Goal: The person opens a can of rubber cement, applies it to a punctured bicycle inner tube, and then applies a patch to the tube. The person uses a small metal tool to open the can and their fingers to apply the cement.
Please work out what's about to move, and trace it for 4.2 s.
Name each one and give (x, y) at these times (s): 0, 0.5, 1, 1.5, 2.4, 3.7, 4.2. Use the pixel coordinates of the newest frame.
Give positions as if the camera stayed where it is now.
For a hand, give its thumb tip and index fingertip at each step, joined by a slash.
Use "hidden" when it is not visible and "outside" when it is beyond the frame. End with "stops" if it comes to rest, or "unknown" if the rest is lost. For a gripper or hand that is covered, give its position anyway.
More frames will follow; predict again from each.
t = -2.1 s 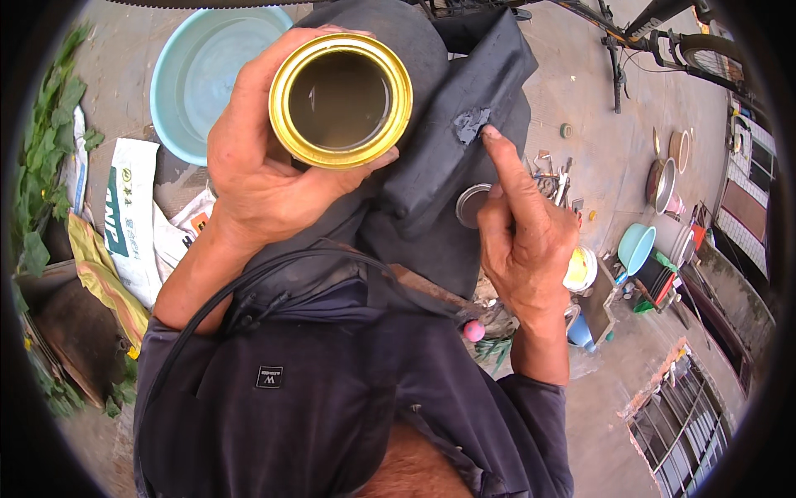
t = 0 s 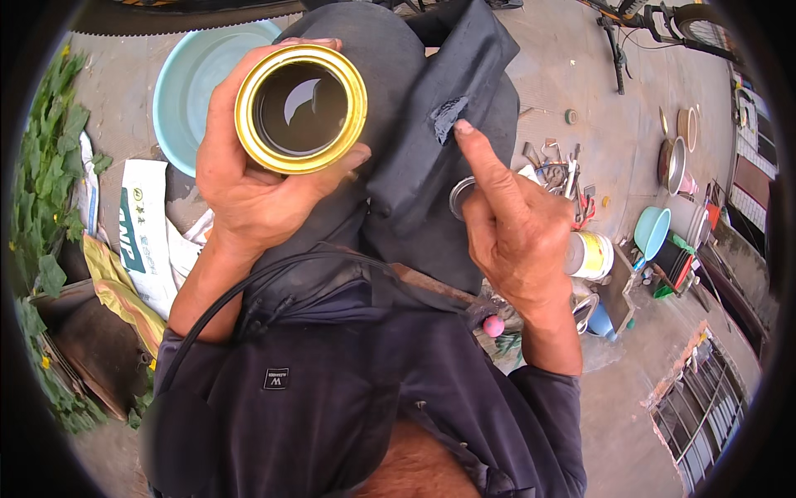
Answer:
left hand: (361, 152)/(295, 44) (357, 145)/(285, 37) (359, 144)/(290, 35) (359, 144)/(286, 30) (355, 145)/(279, 36) (352, 141)/(278, 37) (355, 139)/(288, 34)
right hand: (492, 187)/(461, 124) (494, 186)/(477, 127) (476, 180)/(450, 117) (481, 178)/(443, 121) (479, 195)/(456, 134) (501, 169)/(480, 110) (488, 183)/(465, 131)

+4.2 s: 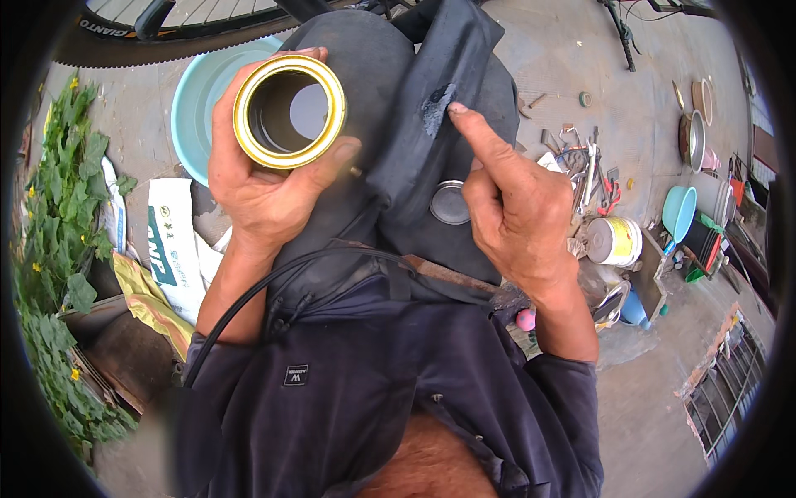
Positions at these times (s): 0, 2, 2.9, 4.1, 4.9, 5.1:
small rubber cement can with green and white label: (289, 111) (289, 111) (291, 108) (363, 121) (358, 113) (359, 111)
left hand: (354, 139)/(276, 52) (350, 139)/(276, 54) (351, 138)/(275, 52) (381, 139)/(327, 60) (385, 145)/(320, 55) (387, 146)/(318, 52)
right hand: (492, 169)/(459, 119) (493, 172)/(467, 118) (500, 160)/(485, 114) (409, 179)/(342, 114) (488, 161)/(398, 107) (476, 173)/(385, 115)

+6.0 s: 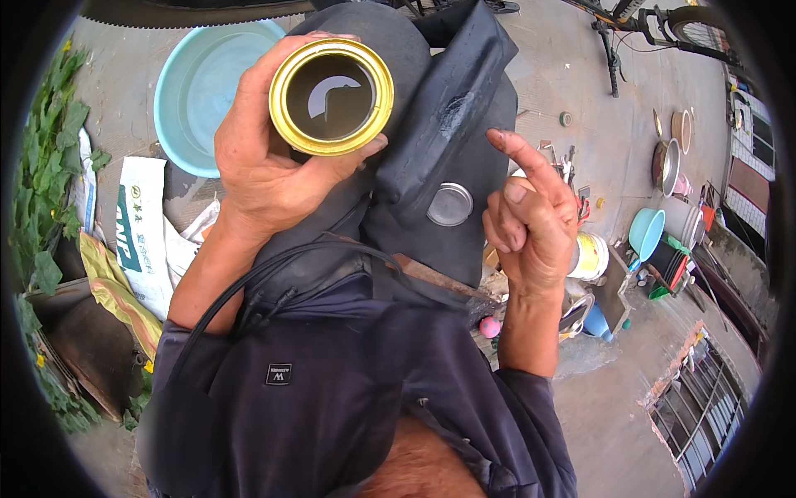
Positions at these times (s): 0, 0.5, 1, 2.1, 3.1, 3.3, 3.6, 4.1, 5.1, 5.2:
right hand: (509, 186)/(489, 133) (464, 195)/(463, 134) (467, 193)/(464, 126) (466, 187)/(449, 127) (497, 174)/(495, 124) (486, 195)/(510, 148) (440, 234)/(483, 180) (435, 228)/(466, 178) (441, 225)/(478, 166) (443, 225)/(480, 166)

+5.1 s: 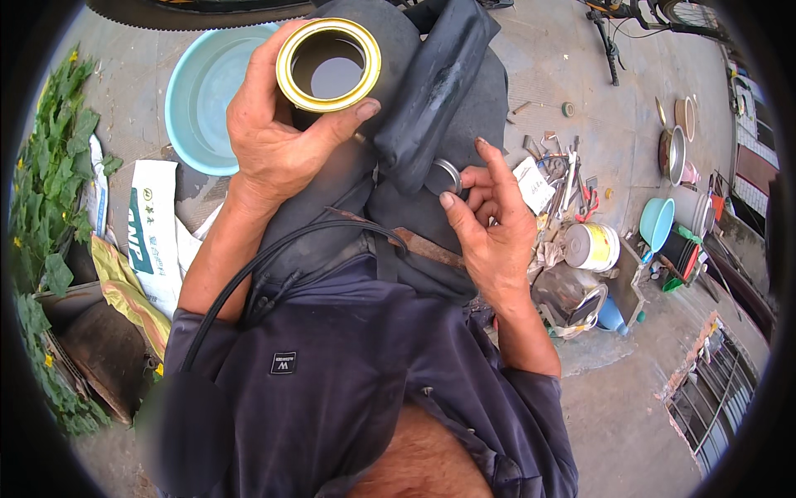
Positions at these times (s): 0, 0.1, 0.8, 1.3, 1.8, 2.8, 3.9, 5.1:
small rubber cement can with green and white label: (328, 67) (328, 67) (361, 73) (372, 73) (375, 72) (379, 73) (407, 127) (407, 176)
round metal can lid: (445, 178) (447, 179) (428, 82) (353, 75) (356, 75) (354, 64) (405, 128) (409, 190)
left hand: (359, 106)/(317, 22) (358, 105)/(316, 22) (379, 107)/(340, 23) (384, 103)/(353, 22) (385, 102)/(357, 22) (391, 105)/(358, 26) (408, 164)/(399, 49) (384, 204)/(388, 114)
right hand: (444, 203)/(477, 143) (447, 202)/(479, 144) (446, 125)/(510, 30) (407, 106)/(374, 59) (407, 103)/(386, 76) (383, 113)/(373, 67) (475, 85)/(419, 69) (431, 164)/(448, 106)

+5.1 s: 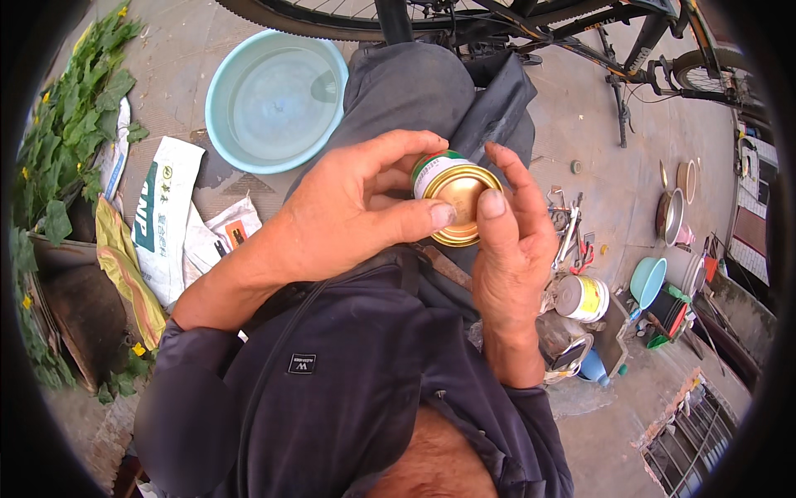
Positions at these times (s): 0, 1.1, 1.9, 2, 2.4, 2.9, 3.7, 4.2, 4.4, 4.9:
small rubber cement can with green and white label: (455, 197) (424, 226) (421, 256) (421, 255) (424, 260) (459, 219) (447, 240) (433, 251) (432, 256) (470, 235)
round metal can lid: (461, 205) (427, 242) (422, 273) (423, 271) (428, 291) (471, 229) (454, 255) (438, 270) (435, 279) (490, 245)
left hand: (439, 214)/(446, 146) (416, 248)/(417, 168) (410, 267)/(404, 220) (412, 262)/(404, 221) (428, 283)/(413, 224) (450, 256)/(429, 182) (421, 268)/(424, 192) (416, 274)/(405, 211) (410, 284)/(403, 211) (440, 305)/(447, 162)
right hand: (479, 190)/(490, 148) (434, 260)/(460, 170) (434, 271)/(438, 204) (431, 268)/(439, 206) (431, 275)/(443, 206) (491, 203)/(461, 177) (457, 253)/(452, 191) (446, 269)/(453, 204) (443, 281)/(456, 207) (509, 239)/(475, 199)

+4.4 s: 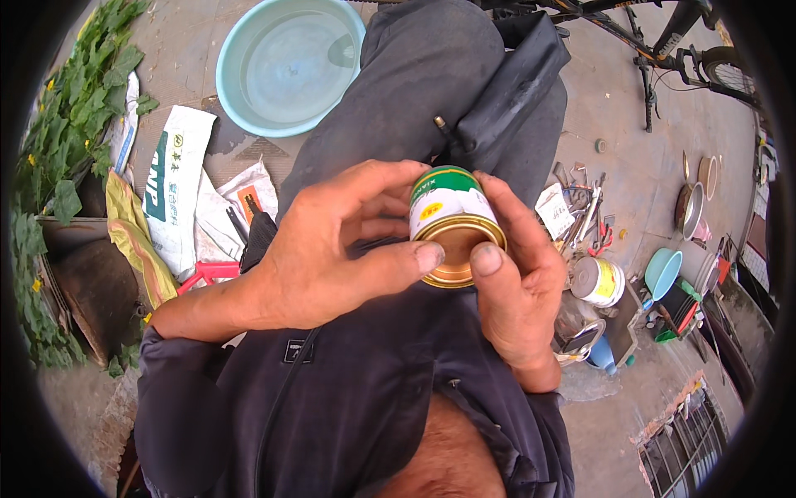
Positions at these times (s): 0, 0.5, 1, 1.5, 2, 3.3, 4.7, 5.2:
small rubber cement can with green and white label: (456, 224) (499, 204) (501, 201) (489, 223) (500, 226) (514, 149) (581, 224) (525, 298)
round metal can lid: (459, 250) (520, 216) (522, 202) (507, 225) (513, 228) (530, 144) (578, 232) (527, 305)
left hand: (432, 255)/(425, 173) (463, 280)/(477, 121) (476, 236)/(530, 155) (484, 235)/(522, 173) (498, 220)/(533, 179) (524, 192)/(537, 108) (549, 224)/(613, 168) (488, 60)/(498, 27)
right hand: (468, 253)/(484, 172) (543, 212)/(505, 166) (502, 224)/(481, 167) (494, 237)/(459, 188) (540, 199)/(474, 171) (509, 215)/(561, 186) (559, 240)/(633, 230) (529, 295)/(533, 303)

